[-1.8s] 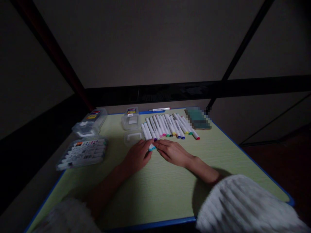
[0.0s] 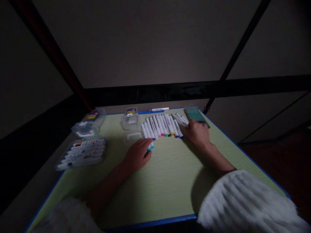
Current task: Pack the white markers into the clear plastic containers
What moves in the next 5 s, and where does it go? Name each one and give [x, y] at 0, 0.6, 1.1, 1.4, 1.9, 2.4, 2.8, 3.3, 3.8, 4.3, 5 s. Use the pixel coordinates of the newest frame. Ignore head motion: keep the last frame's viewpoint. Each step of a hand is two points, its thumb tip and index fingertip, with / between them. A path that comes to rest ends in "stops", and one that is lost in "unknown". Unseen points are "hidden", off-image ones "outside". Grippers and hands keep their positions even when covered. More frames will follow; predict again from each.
white marker with yellow cap: [181, 120] [157, 130] [156, 134] [156, 135] [154, 135] stops
white marker with yellow cap: [169, 125] [169, 125] [169, 125] [169, 125] [169, 125] [169, 125] [172, 124] [173, 124] [163, 131] [160, 130] [158, 133]
right hand: [187, 127]/[189, 127] [164, 138]/[168, 141] [159, 143]/[162, 145] [159, 144]/[161, 146] [157, 146]/[161, 146] [170, 131]/[175, 129] [171, 131]/[176, 131] [175, 128]/[177, 131] [166, 135]/[169, 137] [165, 136]/[166, 135] [163, 140]/[157, 137]

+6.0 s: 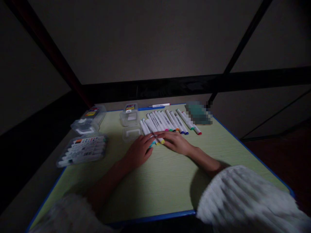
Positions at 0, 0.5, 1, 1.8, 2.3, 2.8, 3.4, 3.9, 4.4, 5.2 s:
right hand: [162, 143]/[156, 139] [162, 144]/[157, 141] [164, 141]/[158, 137] [162, 141]/[155, 139] [168, 135]/[158, 133] [196, 122]/[191, 121] [199, 127]/[200, 129] [196, 129]/[197, 131] [196, 128]/[198, 130] [197, 127]/[199, 130]

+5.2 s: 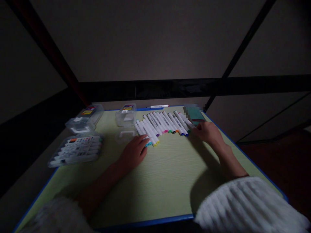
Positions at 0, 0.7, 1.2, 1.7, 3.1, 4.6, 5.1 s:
white marker with red cap: [188, 122] [159, 127] [157, 131] [156, 133] stops
white marker with pinkish-red cap: [159, 106] [159, 106] [159, 106] [159, 106] [159, 106] [154, 102] [157, 107]
left hand: [146, 147]/[150, 141] [146, 148]/[150, 141] [146, 148]/[151, 141] [146, 148]/[151, 141] [210, 222]/[207, 206] unknown
right hand: [194, 129]/[197, 133] [168, 135]/[172, 139] [164, 141]/[160, 134] [161, 141]/[157, 135] [161, 142]/[158, 136] [163, 103]/[162, 102] [163, 117]/[162, 113]

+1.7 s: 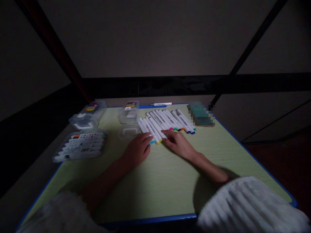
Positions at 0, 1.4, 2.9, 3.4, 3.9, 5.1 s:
white marker with pinkish-red cap: [163, 104] [163, 104] [158, 99] [161, 104] [162, 119] [164, 131]
left hand: [149, 145]/[154, 139] [216, 222]/[212, 206] unknown
right hand: [165, 139]/[161, 132] [165, 140]/[161, 133] [167, 101]/[166, 100] [167, 115]/[166, 110] [164, 127]/[164, 122] [162, 132]/[168, 135]

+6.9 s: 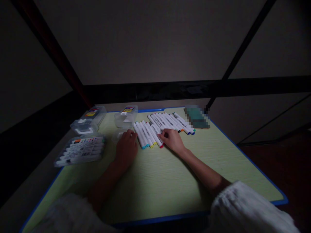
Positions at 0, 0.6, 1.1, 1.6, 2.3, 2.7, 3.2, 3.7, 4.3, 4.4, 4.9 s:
white marker with red cap: [156, 136] [156, 136] [156, 136] [156, 136] [156, 136] [156, 136] [156, 136] [156, 136] [151, 139] stops
bunch of white markers with assorted caps: [166, 122] [166, 122] [163, 123] [163, 123] [164, 122] [164, 123] [164, 123] [164, 128] stops
left hand: [133, 141]/[138, 138] [132, 139]/[137, 135] [153, 149]/[159, 141] [149, 146]/[153, 137] [153, 148]/[153, 137] [153, 148]/[154, 137] [153, 149]/[154, 137] [151, 148]/[153, 137] [144, 146]/[150, 135] [142, 145]/[149, 134] [140, 144]/[148, 132]
right hand: [159, 135]/[162, 140] [161, 130]/[164, 136] [179, 125]/[176, 122] [174, 126]/[173, 121] [160, 135]/[157, 127] [161, 137]/[156, 128] [163, 140]/[157, 132] [180, 129]/[173, 123] [182, 131]/[174, 125] [182, 132]/[173, 127] [193, 127]/[184, 125]

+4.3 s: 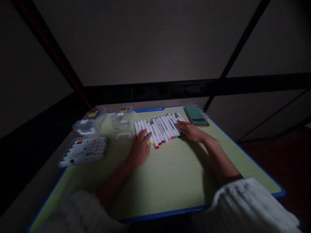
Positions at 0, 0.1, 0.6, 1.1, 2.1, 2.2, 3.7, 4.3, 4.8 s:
pair of white markers with blue caps: [183, 125] [183, 125] [183, 125] [183, 125] [182, 126] [182, 125] [182, 125] [181, 121] [164, 126]
left hand: [146, 145]/[152, 134] [144, 144]/[151, 133] [142, 143]/[150, 131] [130, 131]/[133, 126] [134, 132]/[138, 127] [135, 132]/[138, 127] [140, 135]/[146, 131] [155, 144]/[160, 140] [159, 149]/[163, 143]
right hand: [183, 130]/[174, 124] [183, 130]/[174, 125] [193, 125]/[185, 123] [193, 126]/[191, 128] [184, 131]/[187, 129] [184, 131]/[188, 129] [182, 133]/[190, 130] [183, 130]/[190, 130] [167, 136]/[172, 138]

